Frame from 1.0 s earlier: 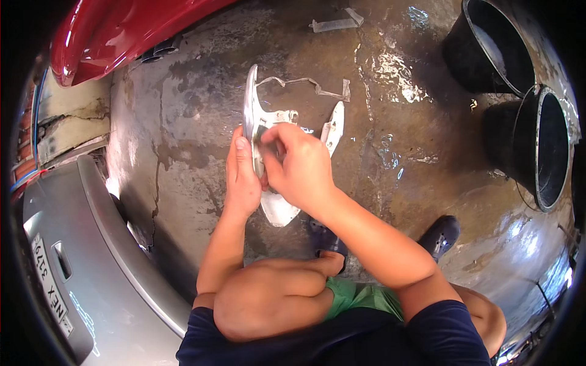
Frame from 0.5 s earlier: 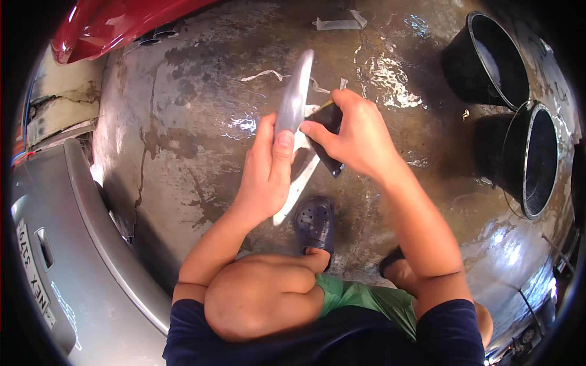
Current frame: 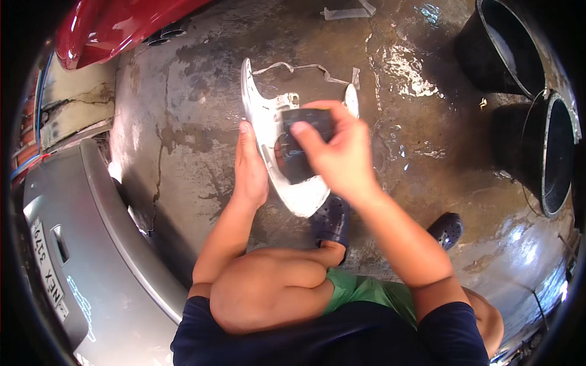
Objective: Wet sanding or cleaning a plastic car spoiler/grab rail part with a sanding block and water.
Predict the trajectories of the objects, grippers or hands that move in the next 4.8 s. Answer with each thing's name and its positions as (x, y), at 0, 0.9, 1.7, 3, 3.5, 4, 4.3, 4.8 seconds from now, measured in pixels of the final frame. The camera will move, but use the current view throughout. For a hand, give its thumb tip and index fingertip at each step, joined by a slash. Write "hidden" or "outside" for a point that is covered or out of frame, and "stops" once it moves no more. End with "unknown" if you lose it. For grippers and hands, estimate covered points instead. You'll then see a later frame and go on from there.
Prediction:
white and silver U-shaped grab rail: (279, 156) (291, 147) (300, 159) (316, 153) (323, 154) (332, 139) (338, 121) (347, 113)
black sandpaper sanding block: (302, 142) (301, 145) (295, 102) (345, 126) (350, 129) (400, 121) (370, 151) (371, 139)
left hand: (242, 125)/(275, 125) (248, 132)/(277, 118) (259, 132)/(285, 149) (285, 141)/(301, 147) (298, 146)/(304, 153) (326, 170)/(313, 144) (311, 173)/(301, 131) (333, 134)/(325, 126)
right hand: (304, 123)/(311, 116) (286, 140)/(300, 140) (287, 114)/(298, 104) (327, 123)/(335, 118) (339, 133)/(345, 119) (384, 104)/(385, 104) (356, 132)/(357, 129) (352, 128)/(357, 128)

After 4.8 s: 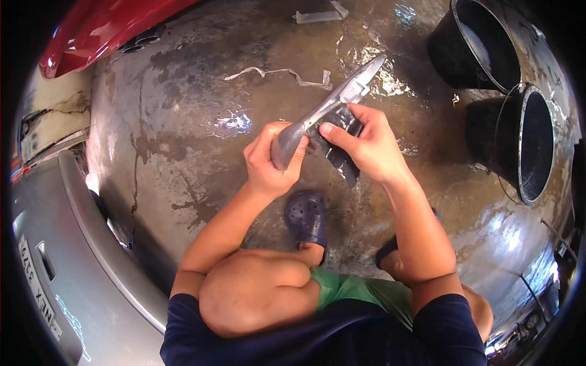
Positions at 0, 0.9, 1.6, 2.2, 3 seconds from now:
white and silver U-shaped grab rail: (316, 114) (340, 112) (294, 140) (307, 142) (293, 105)
black sandpaper sanding block: (341, 139) (359, 130) (544, 128) (535, 117) (528, 127)
left hand: (303, 137)/(294, 128) (326, 132)/(315, 125) (239, 110)/(249, 114) (295, 142)/(273, 122) (276, 113)/(288, 107)
right hand: (321, 129)/(326, 129) (340, 120)/(342, 119) (541, 119)/(544, 123) (533, 130)/(531, 116) (521, 133)/(517, 132)

